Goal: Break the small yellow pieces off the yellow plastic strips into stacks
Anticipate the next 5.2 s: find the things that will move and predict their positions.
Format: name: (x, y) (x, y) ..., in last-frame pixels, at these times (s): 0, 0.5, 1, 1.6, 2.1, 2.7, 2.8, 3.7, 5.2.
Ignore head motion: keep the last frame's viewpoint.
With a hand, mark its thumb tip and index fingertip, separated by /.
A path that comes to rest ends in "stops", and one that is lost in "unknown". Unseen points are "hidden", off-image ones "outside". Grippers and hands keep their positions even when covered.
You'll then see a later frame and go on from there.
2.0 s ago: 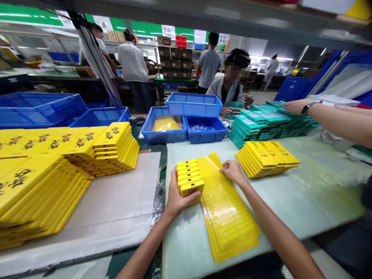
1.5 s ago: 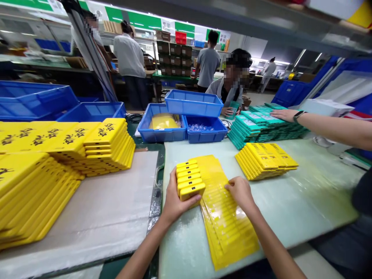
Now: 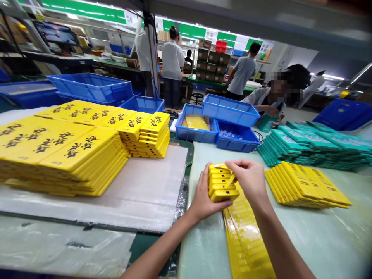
right hand: (225, 162)/(226, 167) (222, 161)/(222, 165) (227, 160)/(228, 164) (223, 160)/(223, 165) (223, 162)/(223, 166) (225, 163)/(226, 167) (225, 164)/(226, 168) (228, 163)/(229, 161) (244, 175)/(241, 179)

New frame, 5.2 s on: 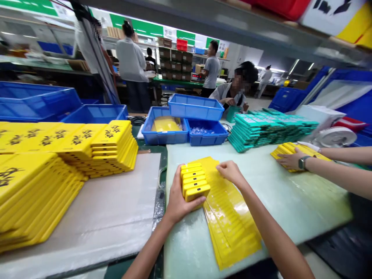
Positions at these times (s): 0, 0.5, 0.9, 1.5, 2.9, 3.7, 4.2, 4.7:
small yellow sticker strip: hidden hidden (223, 188) (206, 187) (208, 180) (203, 186) (194, 182) hidden
right hand: (217, 169)/(216, 173) (228, 189)/(228, 191) (228, 186)/(229, 187) (196, 171)/(201, 175) (201, 173)/(205, 177) (196, 174)/(201, 177) (197, 179)/(198, 179) (200, 167)/(199, 157)

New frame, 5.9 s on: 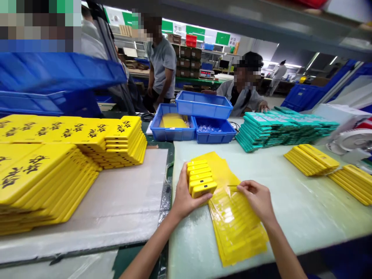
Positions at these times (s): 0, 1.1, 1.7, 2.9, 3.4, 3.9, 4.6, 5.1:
small yellow sticker strip: (232, 186) (220, 206) (228, 164) hidden hidden hidden hidden hidden
right hand: (240, 185)/(241, 187) (206, 179)/(206, 182) (235, 164)/(236, 162) (210, 172)/(212, 162) (204, 170)/(205, 164) (211, 170)/(211, 176) (213, 162)/(212, 167) (216, 156)/(215, 161)

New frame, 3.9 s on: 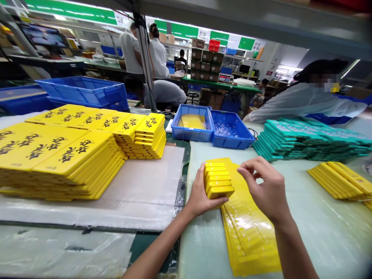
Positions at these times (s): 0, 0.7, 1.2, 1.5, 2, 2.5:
right hand: (232, 172)/(232, 178) (232, 164)/(231, 169) (235, 160)/(233, 164) (213, 168)/(212, 170) (211, 163)/(210, 166) (231, 124)/(232, 124)

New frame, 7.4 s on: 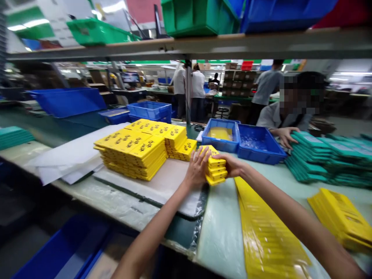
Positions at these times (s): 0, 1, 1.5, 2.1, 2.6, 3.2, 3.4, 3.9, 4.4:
stack of yellow plastic cases: (213, 165) (237, 187) stops
glossy yellow sticker sheet: (267, 229) (267, 229) (267, 229) (264, 221) (263, 215) (255, 203) stops
small yellow sticker strip: hidden hidden hidden hidden hidden (254, 173) (242, 171) (234, 173) (238, 173)
left hand: (211, 173)/(211, 155) (241, 199)/(225, 169) (241, 199)/(226, 169) (242, 202)/(226, 171) (243, 205)/(227, 172) stops
right hand: (213, 159)/(210, 163) (293, 220)/(289, 221) (280, 223)/(280, 225) (282, 221)/(283, 220) (281, 208)/(275, 210) (260, 172)/(264, 175) (240, 167)/(242, 169) (237, 169)/(238, 170) (243, 171)/(242, 176)

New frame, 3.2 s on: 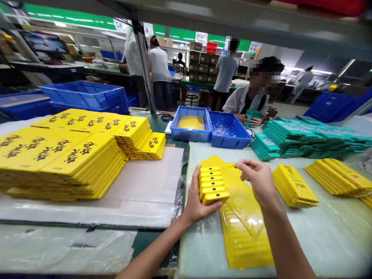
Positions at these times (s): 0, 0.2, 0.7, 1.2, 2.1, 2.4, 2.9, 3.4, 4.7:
small yellow sticker strip: (230, 165) (218, 166) (210, 169) (214, 167) (218, 165) (211, 167) (207, 172) (206, 173) hidden
right hand: (236, 163)/(238, 165) (216, 162)/(218, 163) (213, 164)/(214, 165) (218, 164)/(218, 169) (223, 160)/(224, 160) (214, 165)/(216, 165) (212, 168)/(212, 169) (211, 169)/(212, 169) (214, 166)/(218, 154)

